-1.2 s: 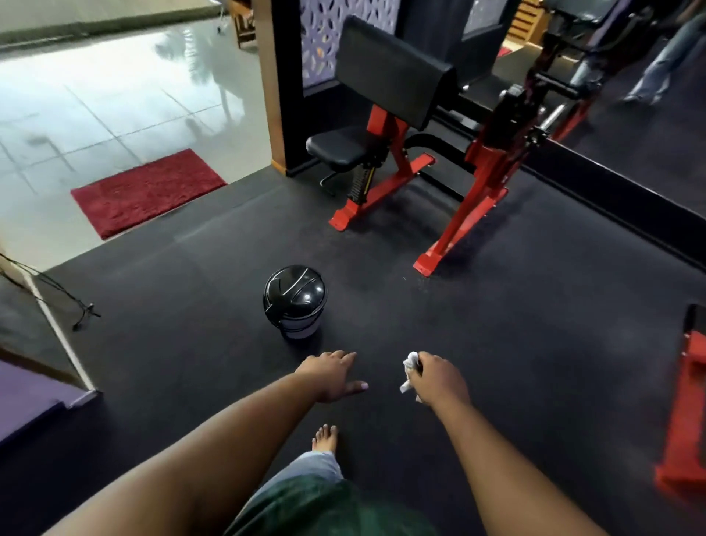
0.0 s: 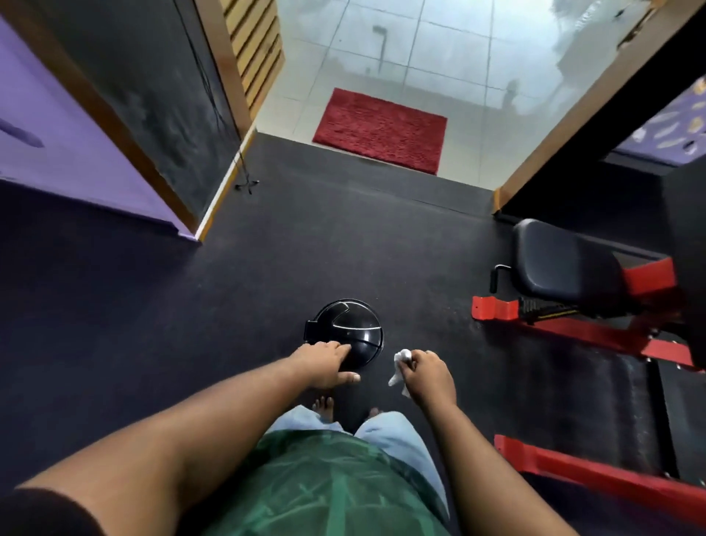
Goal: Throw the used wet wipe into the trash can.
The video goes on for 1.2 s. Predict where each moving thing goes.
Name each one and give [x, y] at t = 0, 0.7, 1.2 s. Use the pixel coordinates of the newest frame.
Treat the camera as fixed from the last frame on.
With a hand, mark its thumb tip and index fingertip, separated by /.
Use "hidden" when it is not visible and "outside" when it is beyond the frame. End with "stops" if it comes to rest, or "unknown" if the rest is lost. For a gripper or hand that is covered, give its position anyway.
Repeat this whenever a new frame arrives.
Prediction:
crumpled white wet wipe: [399, 368] [409, 310] [377, 301]
left hand: [359, 376]/[347, 342] [377, 331]/[353, 313] [382, 328]/[356, 313]
right hand: [402, 358]/[406, 368] [412, 309]/[414, 309] [396, 311]/[389, 305]

